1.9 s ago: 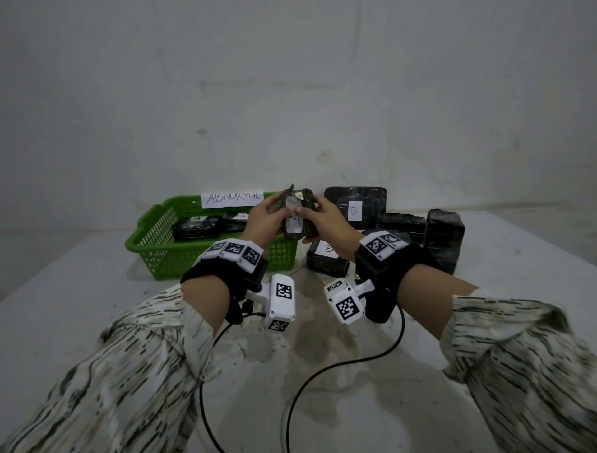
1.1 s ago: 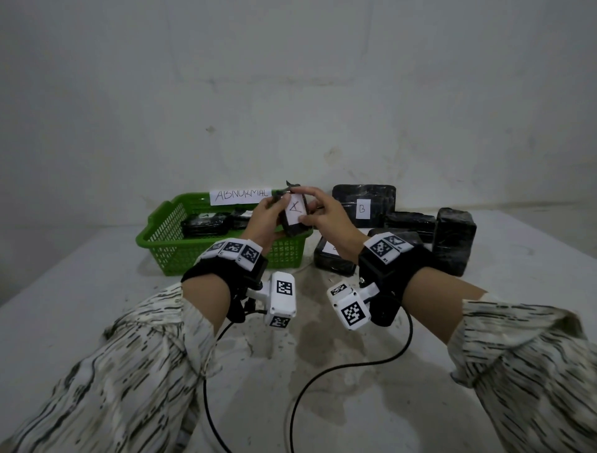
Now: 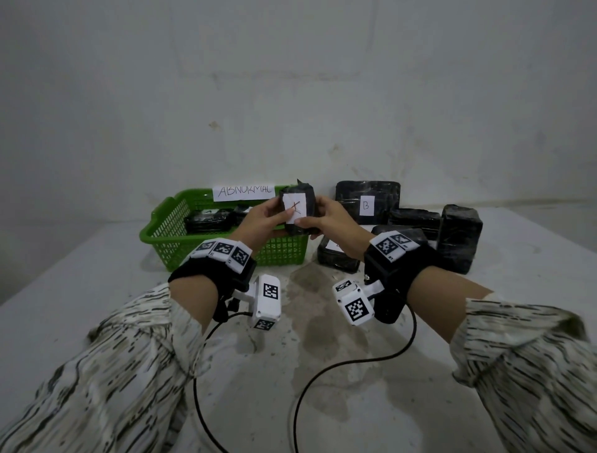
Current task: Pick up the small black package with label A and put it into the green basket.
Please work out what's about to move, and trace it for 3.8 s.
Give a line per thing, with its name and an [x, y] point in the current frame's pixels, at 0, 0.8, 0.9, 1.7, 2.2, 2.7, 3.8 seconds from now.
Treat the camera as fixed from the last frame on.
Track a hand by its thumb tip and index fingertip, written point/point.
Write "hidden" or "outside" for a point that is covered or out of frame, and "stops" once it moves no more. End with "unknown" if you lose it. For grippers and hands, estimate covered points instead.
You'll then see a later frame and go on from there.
left hand: [294, 210]/[296, 200] [293, 202]/[289, 194] [293, 202]/[290, 193] [289, 198]/[281, 193] [293, 197]/[287, 186] [281, 195]/[287, 196] [305, 189]/[308, 185]
right hand: [295, 222]/[300, 204] [288, 218]/[298, 206] [289, 223]/[298, 206] [299, 195]/[288, 210] [297, 206]/[288, 210] [296, 204]/[290, 198] [316, 211]/[307, 211]

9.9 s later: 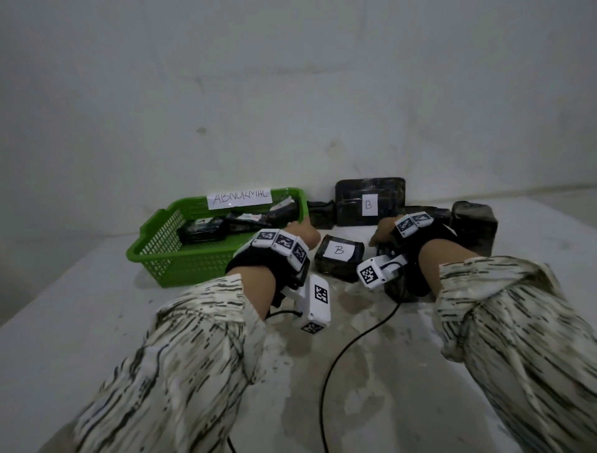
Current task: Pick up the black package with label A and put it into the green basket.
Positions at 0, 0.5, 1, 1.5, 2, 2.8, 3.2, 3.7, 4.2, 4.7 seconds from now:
oblong black package with label A: hidden hidden [322, 199] [290, 209] [287, 216] [283, 217] [271, 211] [281, 230] [277, 225] [280, 223]
left hand: [312, 237]/[300, 219] [312, 232]/[304, 221] [312, 180]/[304, 179] [271, 181]/[282, 185] [279, 199]/[278, 188] [277, 215]/[264, 197] [256, 194]/[275, 197] [269, 205]/[276, 207] [275, 216]/[270, 204] [259, 202]/[265, 196]
right hand: [373, 243]/[382, 233] [378, 227]/[379, 221] [304, 158]/[312, 173] [293, 179]/[286, 194] [282, 194]/[282, 196] [270, 242]/[280, 206] [274, 218]/[279, 185] [277, 203]/[275, 204] [271, 229]/[279, 201] [278, 203]/[282, 187]

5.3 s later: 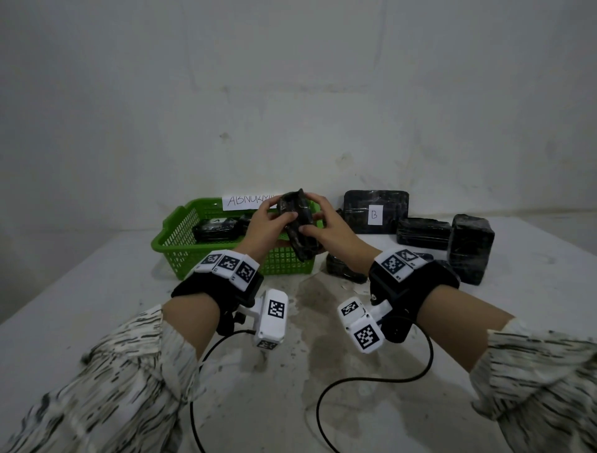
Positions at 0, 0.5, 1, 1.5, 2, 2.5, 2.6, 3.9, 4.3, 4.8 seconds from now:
oblong black package with label A: [300, 224] [294, 220] [296, 213] [304, 225] [304, 223] [297, 210] [292, 210] [304, 213] [303, 211] [297, 212]
left hand: [296, 212]/[287, 199] [285, 208]/[273, 189] [282, 216]/[284, 198] [291, 195]/[297, 189] [299, 203]/[293, 187] [292, 198]/[289, 185] [282, 195]/[295, 196] [297, 194]/[303, 190] [300, 204]/[296, 185] [260, 198]/[273, 211]
right hand: [299, 224]/[300, 193] [292, 228]/[294, 198] [299, 224]/[314, 178] [301, 200]/[309, 197] [303, 210]/[303, 205] [290, 209]/[306, 185] [283, 214]/[296, 176] [311, 205]/[296, 208] [312, 197]/[295, 206] [318, 220]/[308, 204]

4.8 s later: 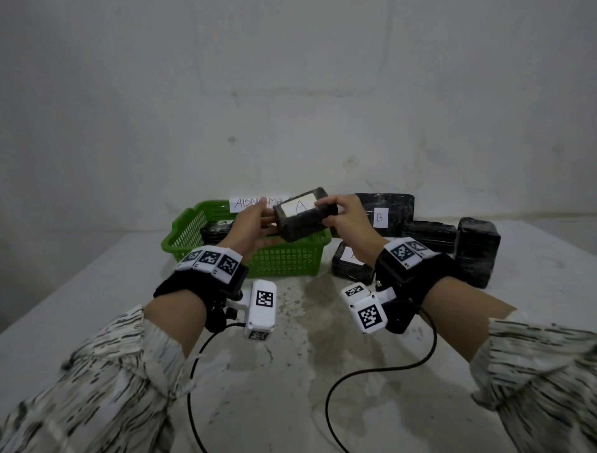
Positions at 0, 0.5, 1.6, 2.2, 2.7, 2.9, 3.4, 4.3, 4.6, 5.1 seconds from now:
oblong black package with label A: [304, 214] [290, 212] [219, 235] stops
squarish black package with red label A: hidden hidden [338, 222] [338, 222] [338, 222] [338, 222] [330, 219] [355, 214] [352, 207] [308, 227]
left hand: [268, 200]/[280, 213] [296, 218]/[301, 229] [176, 242]/[176, 244] [192, 228]/[164, 218] [343, 231]/[323, 230] [336, 233]/[318, 231] [329, 237]/[311, 222] [341, 223]/[321, 212] [338, 195]/[329, 193] [303, 211]/[295, 205]
right hand: [324, 223]/[314, 206] [302, 194]/[293, 189] [232, 230]/[241, 232] [252, 201]/[255, 196] [349, 225]/[360, 209] [346, 228]/[352, 216] [334, 221]/[338, 212] [354, 222]/[360, 214] [347, 210]/[351, 195] [307, 215]/[306, 213]

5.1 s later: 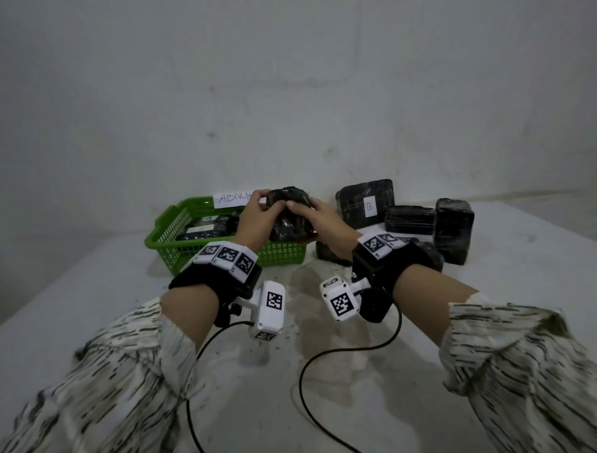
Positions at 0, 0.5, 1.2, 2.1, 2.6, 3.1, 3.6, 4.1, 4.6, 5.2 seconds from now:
squarish black package with red label A: [290, 214] [287, 219] [279, 210] [281, 227] [286, 222] [281, 221] [284, 225] [288, 222] [290, 217] [283, 211]
left hand: [284, 199]/[276, 194] [280, 213]/[278, 202] [255, 194]/[270, 202] [274, 214]/[269, 198] [277, 217]/[275, 202] [269, 218]/[262, 203] [279, 210]/[278, 200] [281, 218]/[277, 193] [280, 211]/[281, 194] [258, 210]/[262, 205]
right hand: [288, 202]/[288, 201] [285, 227]/[287, 213] [276, 215]/[281, 194] [283, 215]/[285, 216] [285, 223]/[293, 211] [280, 215]/[290, 201] [271, 217]/[286, 206] [288, 206]/[300, 205] [280, 221]/[300, 205] [287, 208]/[304, 188]

